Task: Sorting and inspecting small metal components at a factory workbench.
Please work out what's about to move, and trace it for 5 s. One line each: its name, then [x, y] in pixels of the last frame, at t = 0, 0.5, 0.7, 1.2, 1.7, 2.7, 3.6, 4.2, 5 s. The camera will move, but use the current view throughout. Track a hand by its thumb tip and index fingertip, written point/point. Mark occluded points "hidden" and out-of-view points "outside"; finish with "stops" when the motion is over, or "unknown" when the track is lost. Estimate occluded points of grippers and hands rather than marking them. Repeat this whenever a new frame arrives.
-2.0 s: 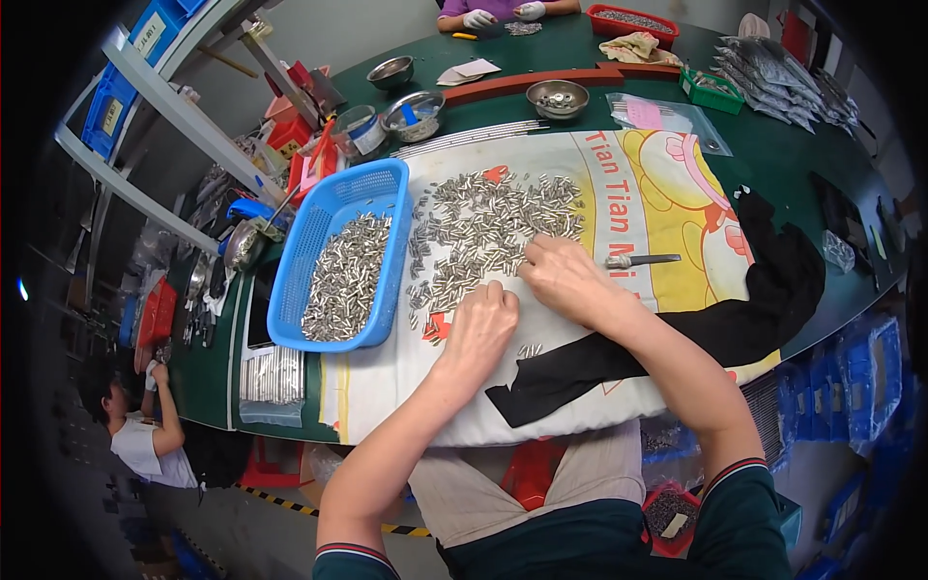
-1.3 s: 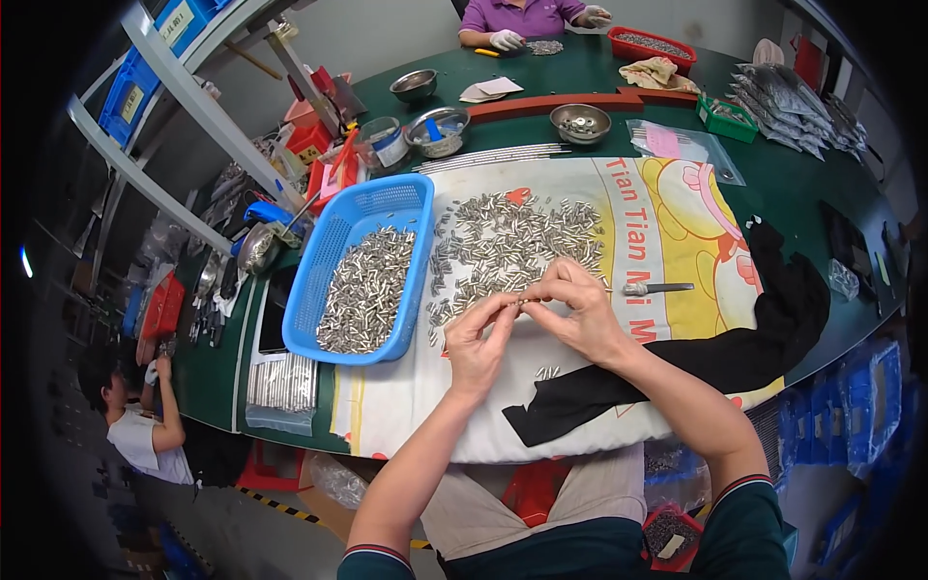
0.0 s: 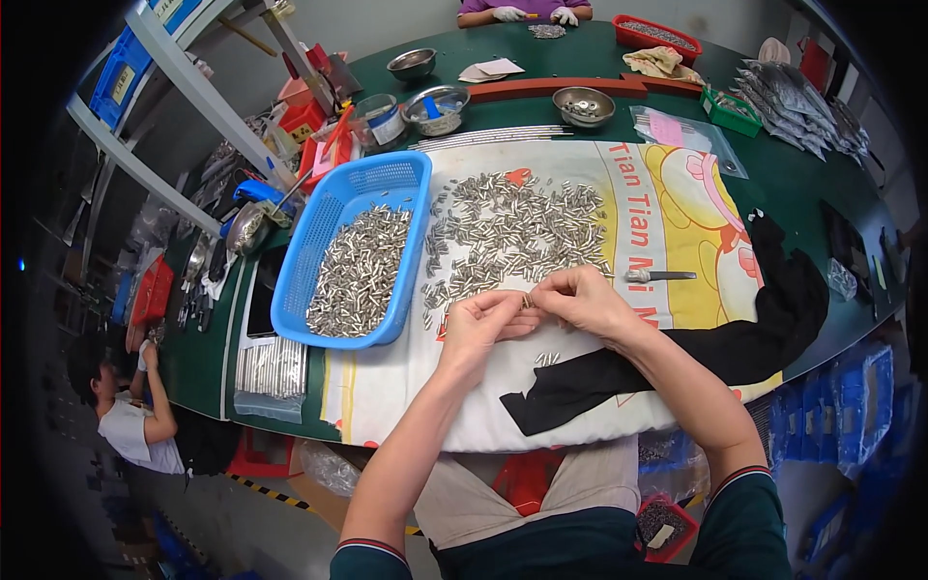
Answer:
bunch of small metal pins: [528, 302] [527, 309] [529, 308] [526, 310] [523, 311] [528, 316] [508, 314] hidden hidden
left hand: [513, 298]/[524, 298] [512, 300]/[528, 306] [509, 300]/[526, 305] [509, 304]/[528, 308] [507, 306]/[530, 312] [517, 305]/[525, 317] [505, 309]/[517, 319] [380, 253]/[382, 255] [526, 309]/[524, 298]
right hand: [530, 300]/[530, 309] [528, 302]/[539, 317] [530, 300]/[540, 318] [528, 301]/[540, 321] [526, 304]/[543, 322] [527, 309]/[532, 312] [532, 301]/[529, 293] [577, 266]/[579, 263] [547, 304]/[547, 300]

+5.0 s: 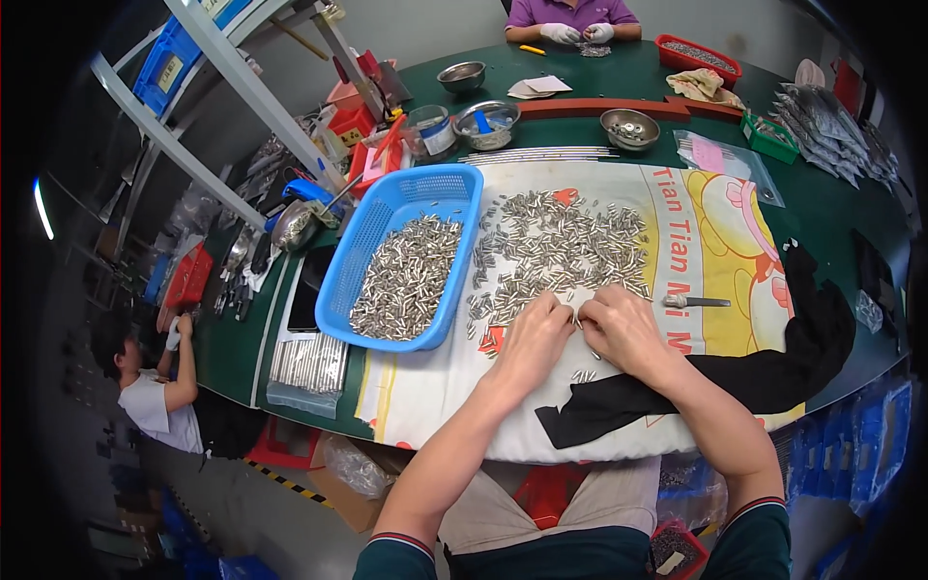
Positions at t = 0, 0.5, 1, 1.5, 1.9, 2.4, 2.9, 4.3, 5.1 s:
left hand: [565, 326]/[564, 315] [555, 332]/[556, 322] [550, 333]/[546, 328] [553, 327]/[550, 323] [556, 336]/[556, 329] [552, 336]/[554, 332] [542, 320]/[542, 315] stops
right hand: [586, 323]/[585, 318] [593, 320]/[593, 314] [589, 317]/[589, 312] [582, 325]/[588, 323] [590, 333]/[595, 329] [580, 323]/[585, 319] [567, 322]/[573, 317] [582, 339]/[585, 337] [598, 336]/[599, 334]

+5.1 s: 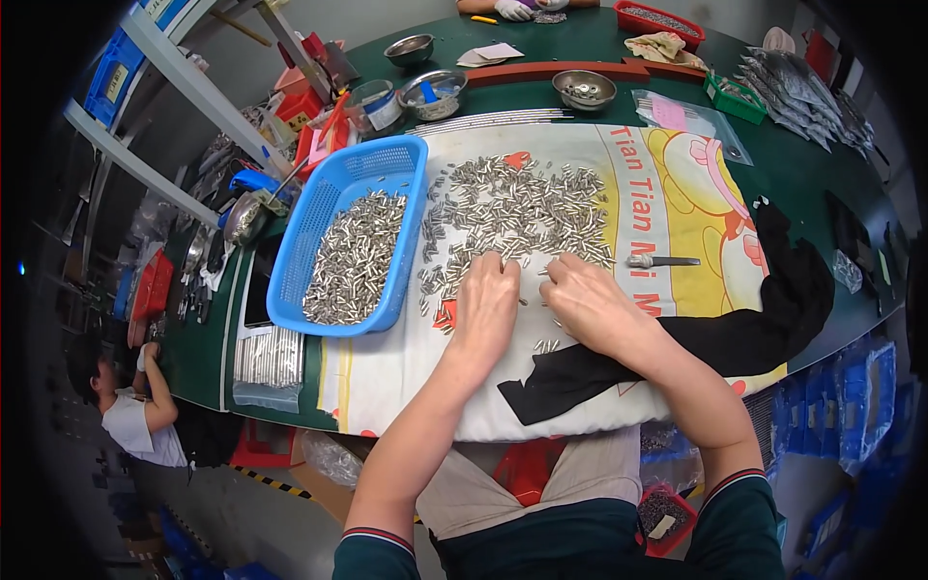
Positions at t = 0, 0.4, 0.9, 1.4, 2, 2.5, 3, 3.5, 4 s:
bunch of small metal pins: hidden hidden hidden hidden hidden [524, 261] [526, 259] [536, 277] [533, 279]
left hand: [500, 286]/[502, 281] [496, 287]/[501, 283] [503, 283]/[502, 284] [499, 288]/[503, 285] [506, 283]/[506, 280] [513, 265]/[519, 253] [515, 267]/[521, 255] [519, 270]/[535, 274] [516, 270]/[536, 278]
right hand: [560, 303]/[561, 301] [559, 295]/[559, 291] [554, 303]/[555, 300] [560, 288]/[559, 283] [547, 299]/[552, 295] [529, 270]/[528, 260] [530, 270]/[532, 261] [537, 273]/[538, 282] [532, 269]/[545, 283]

